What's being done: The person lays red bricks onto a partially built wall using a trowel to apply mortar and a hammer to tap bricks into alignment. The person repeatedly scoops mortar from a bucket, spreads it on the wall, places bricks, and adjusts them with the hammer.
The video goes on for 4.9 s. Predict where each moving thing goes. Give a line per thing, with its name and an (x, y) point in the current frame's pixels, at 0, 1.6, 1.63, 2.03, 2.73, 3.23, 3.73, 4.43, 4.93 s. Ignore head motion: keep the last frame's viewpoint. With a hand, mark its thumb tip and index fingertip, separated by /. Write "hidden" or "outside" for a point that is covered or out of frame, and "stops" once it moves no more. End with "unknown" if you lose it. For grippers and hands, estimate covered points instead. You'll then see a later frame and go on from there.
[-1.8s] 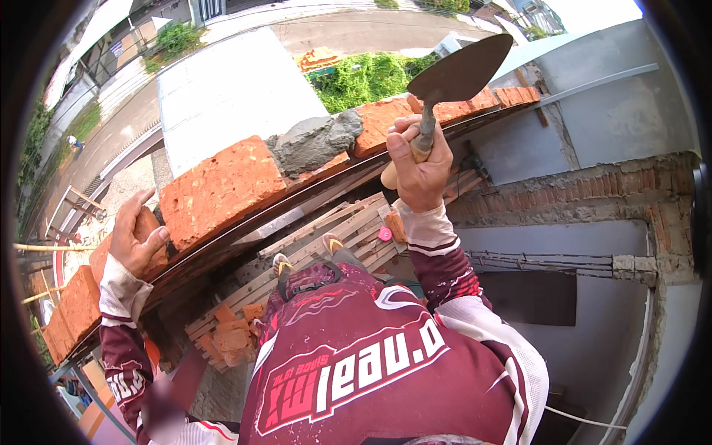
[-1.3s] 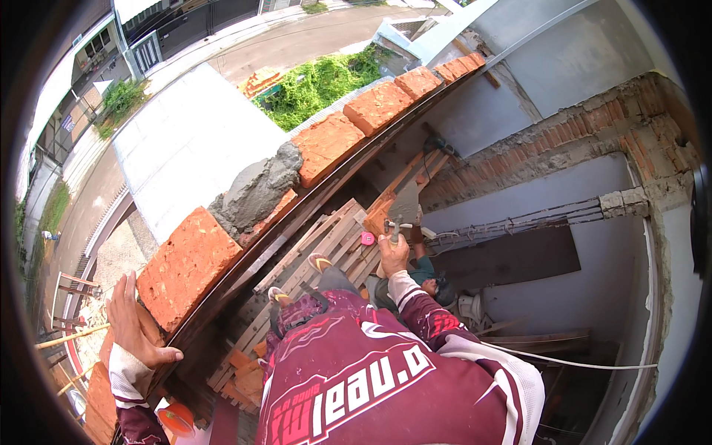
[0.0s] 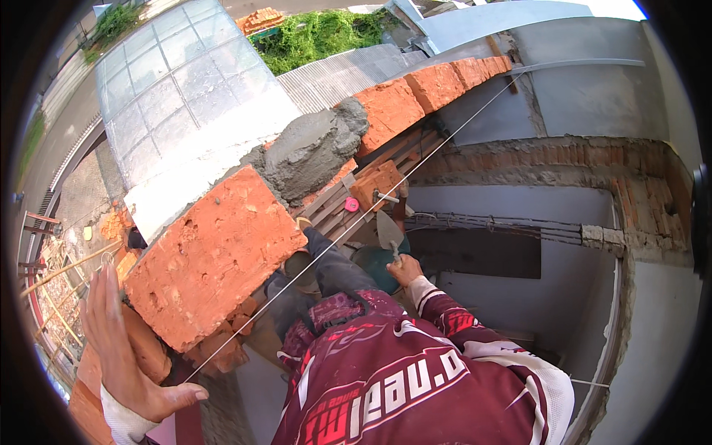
metal trowel with wooden handle: (390, 238) (387, 256) (386, 255) (388, 248) (498, 169) (505, 23) (457, 20) outside (541, 103)
left hand: (209, 392)/(108, 278) (203, 384)/(110, 277) (203, 383)/(110, 277) (195, 365)/(109, 275) (95, 325)/(83, 291) (87, 330)/(79, 307) (87, 341)/(77, 320) (107, 282)/(95, 275) (120, 257)/(109, 250)
right hand: (389, 265)/(398, 264) (388, 282)/(398, 277) (387, 282)/(398, 278) (389, 273)/(399, 268) (492, 164)/(488, 169) (496, 23)/(498, 20) (452, 30)/(454, 28) outside (540, 125)/(524, 89)

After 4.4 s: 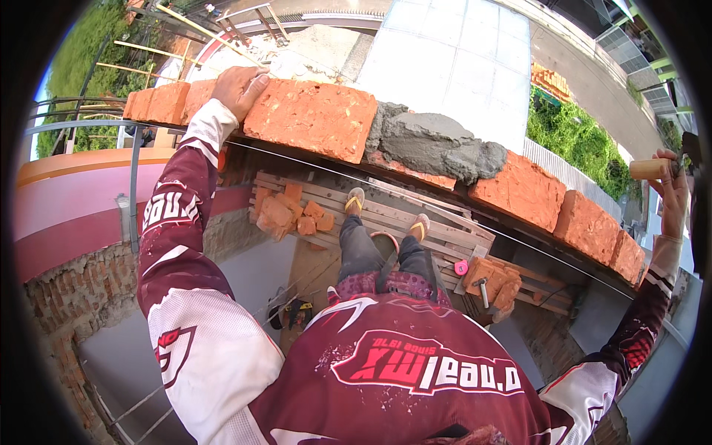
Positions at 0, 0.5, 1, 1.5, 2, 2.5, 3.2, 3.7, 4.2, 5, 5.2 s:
metal trowel with wooden handle: (674, 165) (626, 268) (354, 219) (283, 227) (296, 241) (271, 234) (234, 202) (231, 206) (209, 222) (203, 219) (190, 209)
left hand: (264, 78)/(264, 71) (283, 76)/(285, 71) (296, 72)/(299, 67) (287, 66)/(288, 63) (278, 63)/(277, 70) (278, 64)/(276, 71) (285, 65)/(285, 68) (257, 45)/(271, 42) (211, 88)/(209, 75) (151, 101)/(155, 93) (137, 135)/(138, 125)
right hand: (666, 167)/(664, 152) (604, 292)/(622, 237) (345, 234)/(344, 217) (302, 233)/(298, 225) (314, 236)/(314, 232) (288, 233)/(287, 227) (249, 200)/(248, 193) (248, 206)/(247, 198) (222, 208)/(221, 202) (213, 208)/(211, 204) (200, 194)/(197, 191)

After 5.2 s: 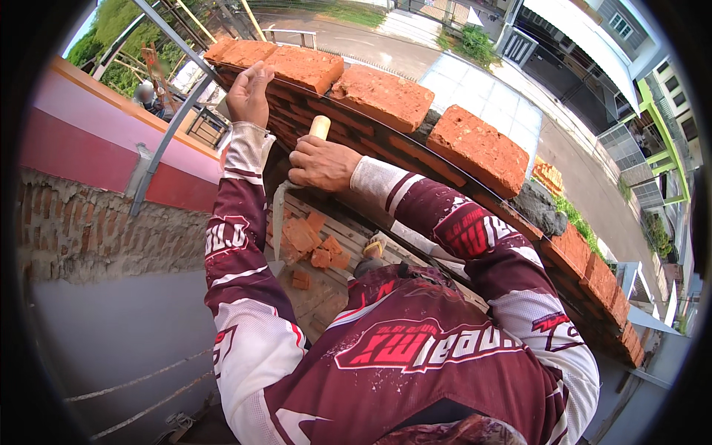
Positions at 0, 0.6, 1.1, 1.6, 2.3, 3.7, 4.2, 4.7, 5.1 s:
metal trowel with wooden handle: (285, 187) (282, 165) (263, 175) (266, 155) (240, 142) (428, 17) (439, 48) (483, 69) (524, 104)
left hand: (262, 72)/(262, 65) (284, 236)/(285, 233) (322, 258)/(324, 256) (316, 250)/(319, 251) (317, 252)/(319, 252) (318, 135)/(316, 123) (366, 104)/(367, 73) (365, 110)/(363, 80) (364, 103)/(363, 75)
right hand: (306, 177)/(304, 171) (303, 160)/(301, 156) (280, 161)/(280, 159) (284, 145)/(282, 143) (259, 130)/(255, 129) (414, 13)/(425, 4) (418, 55)/(432, 47) (491, 56)/(503, 46) (531, 90)/(542, 82)

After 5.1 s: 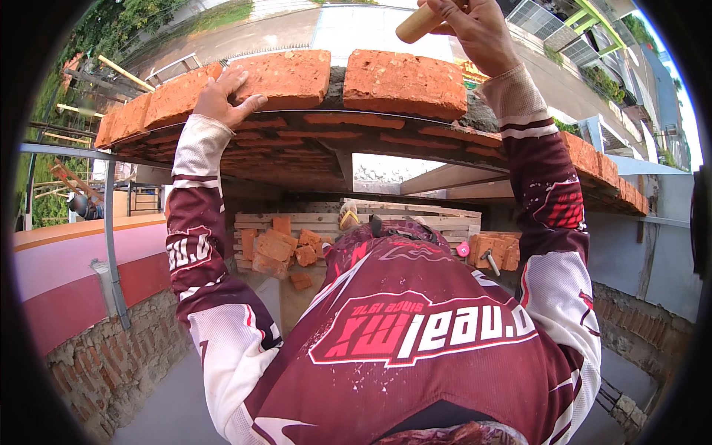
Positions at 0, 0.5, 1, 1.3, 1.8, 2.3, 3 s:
metal trowel with wooden handle: (432, 16) outside (384, 22) (387, 17) (402, 8) outside (401, 6)
left hand: (259, 97)/(245, 71) (334, 182)/(322, 169) (356, 325)/(354, 328) (343, 308)/(344, 308) (334, 292)/(333, 292) (340, 153)/(330, 137) (364, 102)/(345, 76)
right hand: outside outside/(426, 2) (384, 35)/(383, 39) (380, 37)/(380, 40) (387, 30)/(388, 32) (478, 3)/outside (388, 21)/outside

